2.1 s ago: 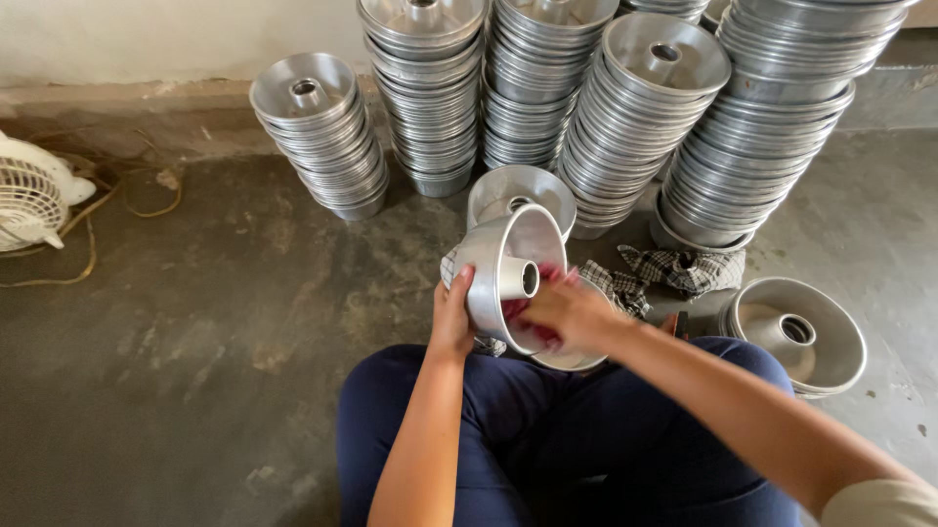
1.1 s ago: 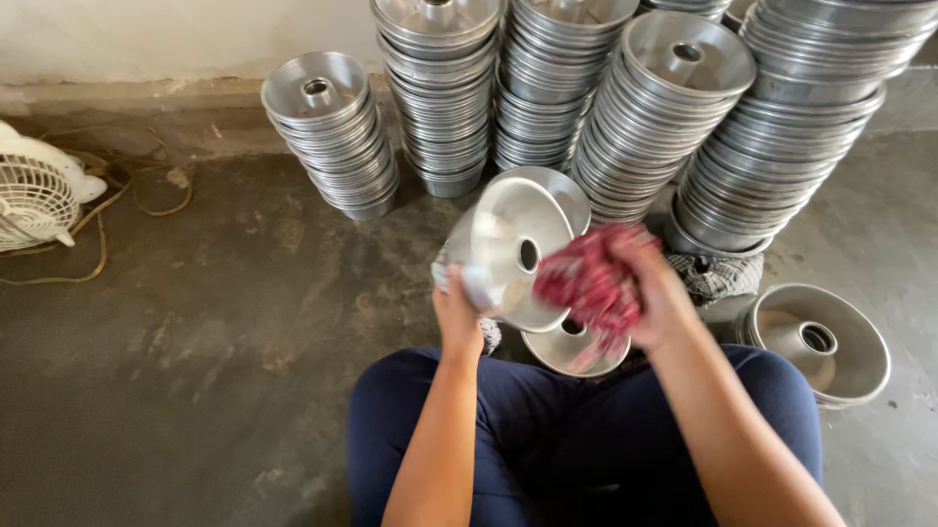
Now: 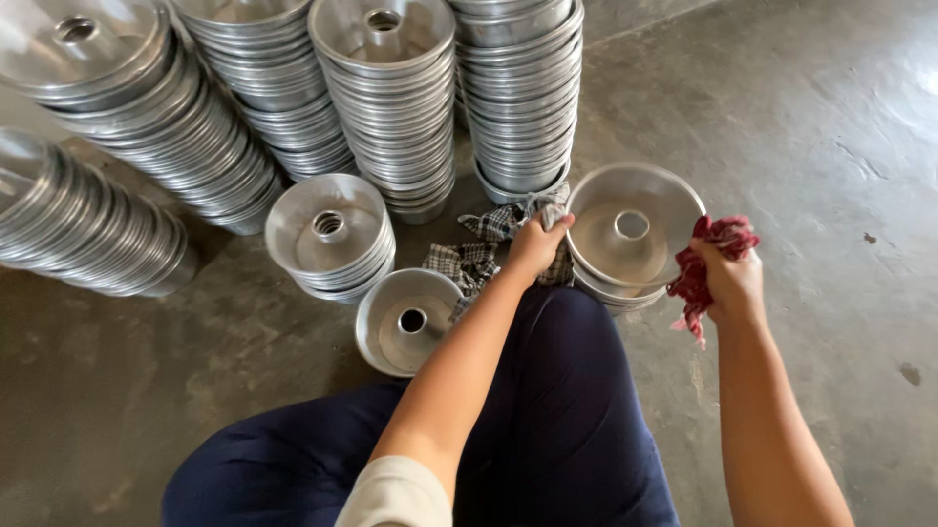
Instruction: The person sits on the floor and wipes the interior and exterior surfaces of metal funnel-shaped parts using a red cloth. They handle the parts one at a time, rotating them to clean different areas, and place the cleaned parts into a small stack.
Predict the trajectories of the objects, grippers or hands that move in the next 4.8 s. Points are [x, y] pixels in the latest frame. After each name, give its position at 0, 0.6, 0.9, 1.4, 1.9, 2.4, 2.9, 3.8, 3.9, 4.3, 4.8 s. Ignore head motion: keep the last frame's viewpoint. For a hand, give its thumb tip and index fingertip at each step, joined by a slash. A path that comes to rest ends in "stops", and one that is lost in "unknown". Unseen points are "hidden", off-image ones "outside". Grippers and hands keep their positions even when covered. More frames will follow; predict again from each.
red cloth: [706, 261] [628, 197] [450, 201] [405, 234] [401, 220] [412, 240] [435, 266] [450, 280] [451, 287] [434, 256] hidden
black and white checkered cloth: [548, 234] [494, 248] [324, 296] [298, 285] [304, 292] [321, 326] [323, 357] [313, 338] [301, 331] [316, 355] [286, 343]
aluminium tube pan: [633, 227] [624, 251] stops
aluminium tube pan: [327, 224] [327, 224] [327, 224] [343, 228] [328, 210] [346, 237] [371, 261] [383, 246] [383, 237] [348, 290] [340, 331]
left hand: [574, 216]/[561, 215] [492, 204]/[487, 201] [273, 238]/[274, 229] [318, 256]/[289, 254] [291, 242]/[279, 228] [328, 304]/[290, 265] [348, 319]/[303, 281] [263, 317]/[260, 289] [236, 338]/[255, 295] [295, 325]/[315, 297] [343, 355]/[300, 290]
right hand: [697, 241]/[704, 234] [625, 180]/[645, 175] [445, 186]/[461, 169] [389, 232]/[407, 207] [385, 205]/[397, 186] [428, 242]/[390, 182] [440, 258]/[411, 199] [440, 252]/[442, 234] [436, 261]/[435, 253] [401, 241]/[422, 210] [331, 313]/[321, 298]

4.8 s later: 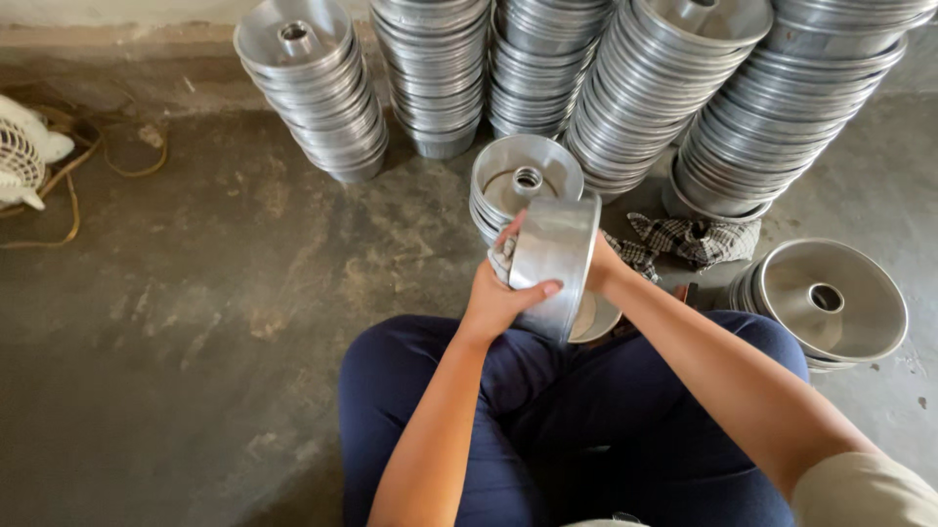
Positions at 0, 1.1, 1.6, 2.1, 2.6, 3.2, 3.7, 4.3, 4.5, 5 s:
red cloth: hidden [610, 194] [613, 197] [604, 196] [605, 205] [588, 223] [596, 221] [567, 261] [553, 292] [556, 289]
black and white checkered cloth: [501, 258] [511, 265] [510, 261] [507, 262] [506, 265] [501, 275] [505, 273] [482, 259] [472, 252] [472, 254]
aluminium tube pan: [554, 266] [567, 244] [563, 245] [553, 246] [555, 252] [556, 251] [561, 253] [547, 259] [543, 256] [538, 264]
left hand: [555, 288]/[527, 217] [562, 284]/[538, 223] [551, 276]/[527, 220] [547, 278]/[521, 224] [540, 286]/[516, 234] [537, 278]/[535, 252] [545, 282]/[530, 237] [511, 257]/[501, 222] [489, 244]/[494, 226] [499, 252]/[485, 221]
right hand: [538, 249]/[528, 232] [575, 214]/[559, 212] [569, 227]/[555, 222] [566, 227]/[558, 216] [563, 236]/[550, 224] [543, 259]/[536, 245] [556, 248]/[543, 244] [529, 296]/[530, 258] [525, 313]/[533, 288] [531, 309]/[538, 264]

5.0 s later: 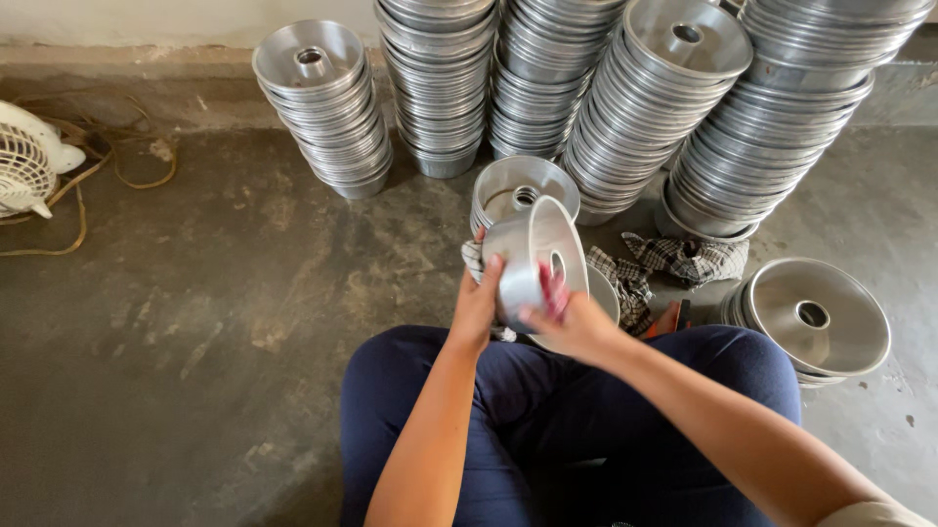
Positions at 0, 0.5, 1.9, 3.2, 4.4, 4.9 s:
red cloth: [553, 293] [543, 300] [584, 189] [645, 277] [864, 373] [840, 290]
black and white checkered cloth: [473, 258] [452, 252] [495, 294] [469, 254] [625, 300] [694, 261]
aluminium tube pan: [536, 268] [531, 254] [544, 241] [567, 246] [813, 302] [827, 307]
left hand: [499, 256]/[487, 227] [460, 242]/[478, 233] [541, 284]/[543, 296] [485, 238]/[485, 237] [746, 282]/[724, 273] [727, 215]/[719, 211]
right hand: [528, 312]/[536, 270] [537, 337]/[541, 303] [595, 217]/[571, 208] [636, 261]/[641, 243] [863, 341]/[895, 352] [838, 261]/[887, 262]

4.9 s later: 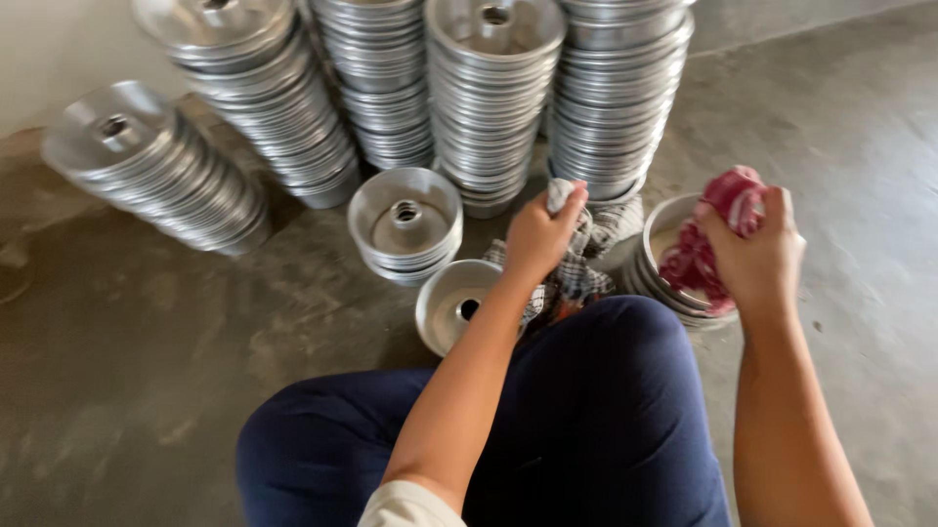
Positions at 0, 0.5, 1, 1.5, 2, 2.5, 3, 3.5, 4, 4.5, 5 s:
red cloth: [712, 239] [513, 224] [467, 214] [481, 226] [494, 214] [517, 243] [508, 247] [488, 299] [409, 269] [391, 249] [397, 235]
black and white checkered cloth: [569, 246] [377, 307] [371, 282] [377, 288] [370, 302] [349, 329] [350, 329] [333, 311] [344, 308] [328, 308] [324, 310]
aluminium tube pan: [405, 214] [405, 214] [412, 219] [409, 211] [424, 209] [447, 242] [445, 241] [412, 264] [422, 282] [412, 285] [403, 289]
left hand: [582, 194]/[581, 188] [355, 231]/[351, 222] [378, 245]/[348, 243] [368, 236]/[352, 250] [383, 270]/[359, 252] [404, 295]/[386, 285] [389, 310]/[382, 287] [280, 302]/[317, 263] [374, 303]/[361, 270] [349, 307]/[359, 280] [356, 310]/[351, 279]
right hand: [701, 211]/[748, 198] [503, 200]/[511, 182] [449, 232]/[472, 209] [459, 219]/[480, 205] [472, 219]/[481, 188] [492, 242]/[503, 230] [494, 244]/[503, 229] [471, 282]/[471, 269] [422, 341]/[397, 318] [393, 326]/[399, 314] [382, 280]/[383, 274]

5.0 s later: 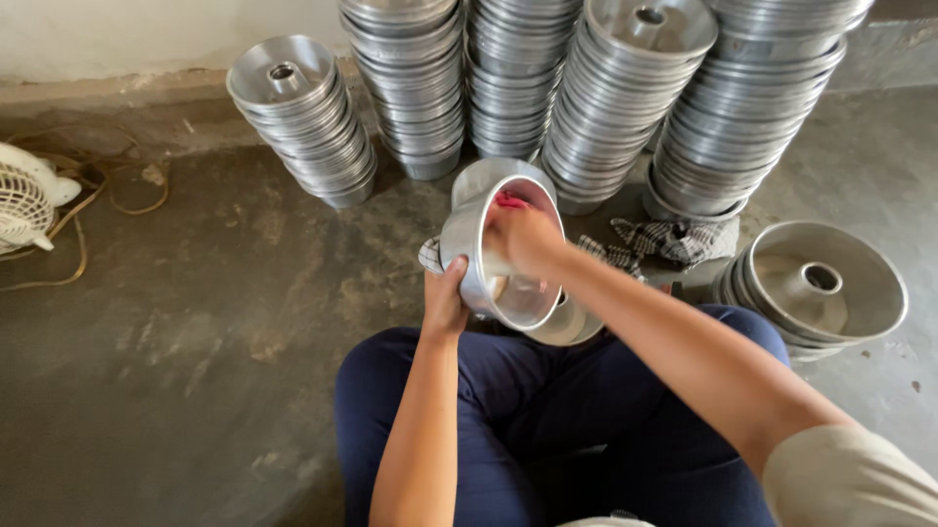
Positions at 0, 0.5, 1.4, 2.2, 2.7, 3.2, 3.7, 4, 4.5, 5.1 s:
red cloth: [511, 201] [492, 288] [544, 218] [576, 275] [530, 282] [498, 253] [599, 201] [632, 200] [520, 239] [575, 245]
black and white checkered cloth: [432, 256] [408, 252] [438, 255] [462, 264] [422, 261] [435, 263] [434, 265] [434, 266] [457, 269] [488, 273]
aluminium tube pan: [501, 253] [489, 239] [511, 266] [519, 270] [504, 251] [521, 252] [517, 264] [520, 245] [497, 223] [527, 240]
left hand: [463, 261]/[459, 235] [425, 250]/[443, 234] [464, 255]/[466, 235] [510, 272]/[491, 229] [454, 259]/[445, 220] [458, 246]/[460, 244] [425, 235]/[460, 228] [436, 247]/[474, 231] [493, 262]/[494, 250] [509, 260]/[516, 266]
right hand: [490, 239]/[489, 235] [499, 286]/[494, 292] [528, 269]/[520, 240] [503, 271]/[493, 267] [544, 243]/[522, 260] [471, 309]/[472, 259] [572, 208]/[556, 199] [600, 209]/[597, 204] [508, 295]/[501, 272] [574, 209]/[544, 226]

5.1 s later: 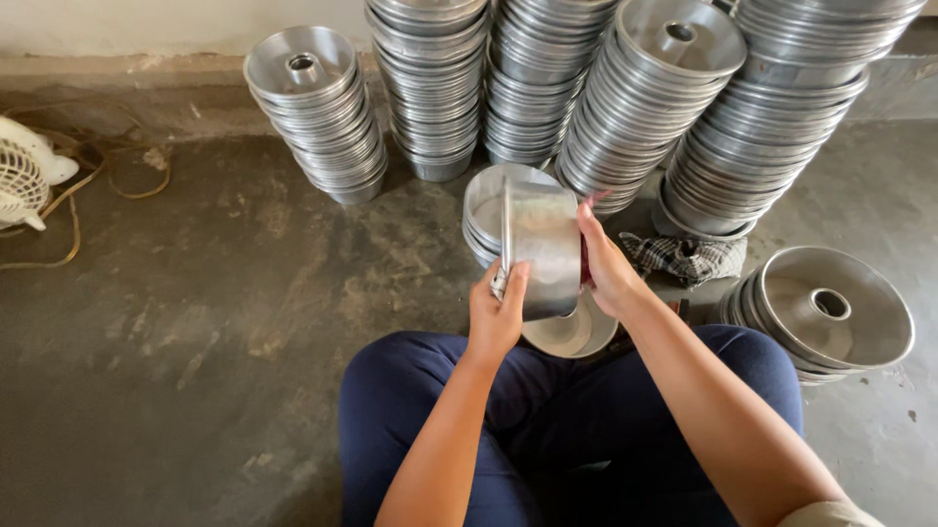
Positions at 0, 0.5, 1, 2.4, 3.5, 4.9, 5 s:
red cloth: [586, 258] [574, 246] [600, 200] [643, 274] outside [579, 246] [579, 255]
black and white checkered cloth: [500, 281] [499, 276] [508, 292] [487, 296] [642, 288] [461, 298] [468, 298]
aluminium tube pan: [539, 250] [529, 239] [583, 277] [566, 262] [861, 271] [838, 298] [838, 298]
left hand: [522, 269]/[527, 276] [520, 260]/[524, 260] [543, 280]/[549, 285] [489, 250]/[485, 251] [771, 236]/[761, 234] [460, 226]/[447, 228] [469, 224]/[451, 229]
right hand: [588, 222]/[555, 237] [568, 270]/[556, 245] [611, 206]/[597, 226] [626, 259]/[626, 249] outside [577, 218]/[571, 214] [566, 219]/[578, 214]

